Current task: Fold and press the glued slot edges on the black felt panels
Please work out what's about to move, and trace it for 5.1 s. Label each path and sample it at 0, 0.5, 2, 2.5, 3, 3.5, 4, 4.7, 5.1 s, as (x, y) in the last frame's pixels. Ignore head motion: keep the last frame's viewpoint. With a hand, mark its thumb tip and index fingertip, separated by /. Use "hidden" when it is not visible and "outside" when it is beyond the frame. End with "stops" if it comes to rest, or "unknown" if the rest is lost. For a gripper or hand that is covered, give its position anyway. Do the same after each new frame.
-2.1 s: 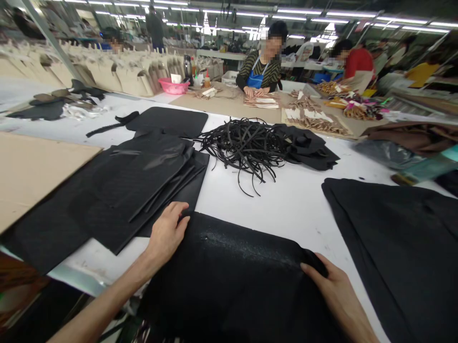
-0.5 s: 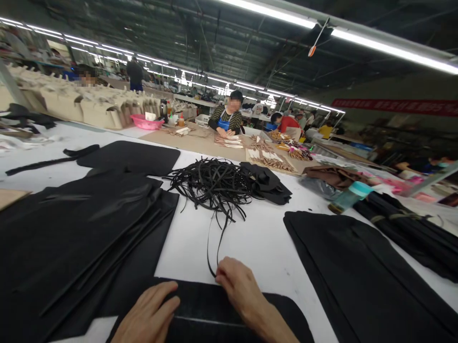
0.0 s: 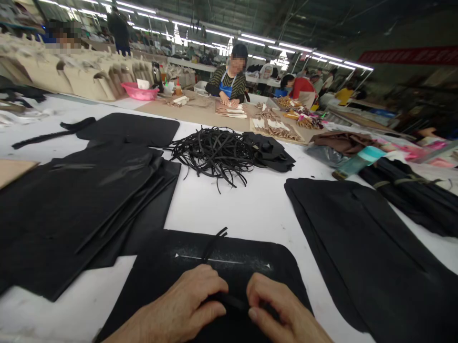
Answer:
thin black strip: (223, 295) outside (223, 266) (225, 266) (224, 266) (220, 267) stops
thin black strip: (206, 257) hidden (180, 302) (178, 302) (179, 304) (179, 304) (181, 308) hidden hidden
left hand: (217, 306)/(227, 297) outside (174, 259)/(167, 269) (170, 260)/(165, 269) (171, 259)/(165, 267) (172, 258)/(165, 269) (174, 259)/(164, 269) (170, 260)/(165, 267) (170, 260)/(167, 267)
right hand: (254, 312)/(258, 317) (264, 335)/outside (270, 270)/(279, 287) (271, 271)/(278, 285) (271, 269)/(279, 285) (273, 267)/(278, 282) (276, 268)/(279, 281) stops

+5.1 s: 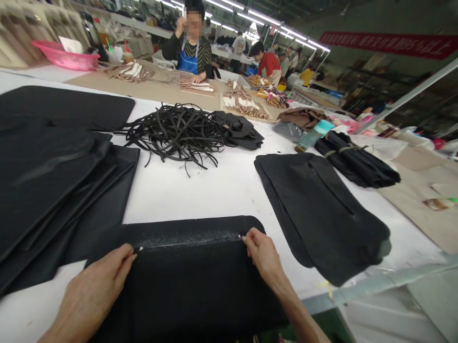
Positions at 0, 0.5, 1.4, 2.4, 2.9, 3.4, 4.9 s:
thin black strip: hidden hidden hidden hidden (175, 299) (185, 268) (192, 237)
left hand: (131, 256)/(131, 262) (131, 255)/(130, 264) (159, 275)/(186, 249) (102, 278)/(128, 256) (176, 286)/(187, 276) (132, 273)/(130, 287) (135, 241)/(133, 248)
right hand: (246, 237)/(249, 247) (245, 237)/(250, 245) (209, 264)/(193, 247) (257, 251)/(249, 242) (171, 301)/(176, 325) (225, 253)/(235, 265) (236, 227)/(240, 237)

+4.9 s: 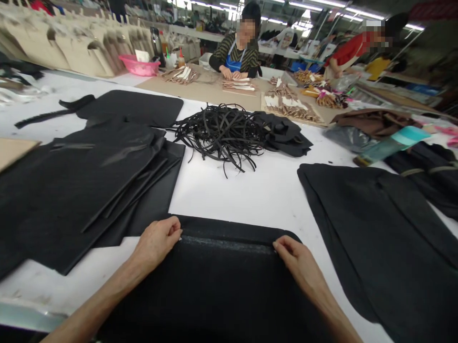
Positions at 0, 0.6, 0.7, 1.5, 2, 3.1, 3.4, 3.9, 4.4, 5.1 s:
black felt panel with slot: (222, 288) (222, 288) (222, 288) (222, 288) (222, 288) (222, 288) (222, 288) (220, 285) (217, 285) (217, 262)
left hand: (177, 230)/(176, 236) (173, 243)/(188, 235) (171, 246)/(191, 235) (187, 248)/(217, 235) (184, 246)/(196, 232) (177, 250)/(196, 235) (160, 250)/(182, 236) (189, 274)/(208, 262) (194, 283)/(224, 272) (259, 270)/(262, 264)
right hand: (275, 242)/(279, 254) (279, 244)/(281, 255) (279, 244)/(281, 255) (263, 247)/(255, 243) (238, 258)/(224, 237) (289, 266)/(273, 247) (291, 264)/(274, 249) (246, 239)/(242, 233) (245, 230)/(246, 234) (265, 228)/(258, 225)

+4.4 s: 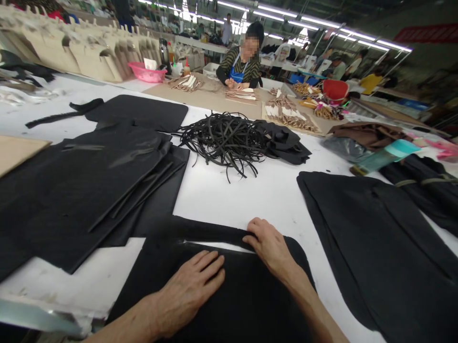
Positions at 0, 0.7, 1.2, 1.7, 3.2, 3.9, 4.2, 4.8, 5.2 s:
black felt panel with slot: (218, 290) (219, 265) (220, 268) (221, 271) (222, 293) (220, 293) (219, 289) (224, 295) (219, 292)
left hand: (198, 285)/(227, 275) (262, 273)/(264, 267) unknown
right hand: (247, 234)/(249, 237) (267, 232)/(261, 229) unknown

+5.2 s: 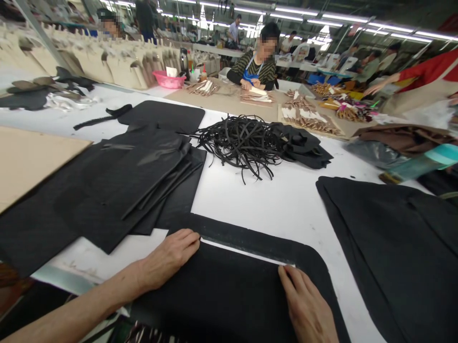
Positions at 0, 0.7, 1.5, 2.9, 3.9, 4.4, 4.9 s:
black felt panel with slot: (233, 291) (234, 286) (235, 287) (232, 286) (235, 284) (235, 284) (238, 281)
left hand: (192, 250)/(203, 250) (202, 238)/(209, 241) (205, 233)/(210, 236) (210, 244)/(225, 239) (207, 244)/(225, 235) (237, 255)/(249, 246) (236, 255)/(250, 246)
right hand: (298, 290)/(280, 268) (220, 245)/(216, 244) (233, 243)/(230, 245) (269, 239)/(265, 248) (267, 240)/(264, 248) (265, 241)/(261, 248) (285, 252)/(286, 258)

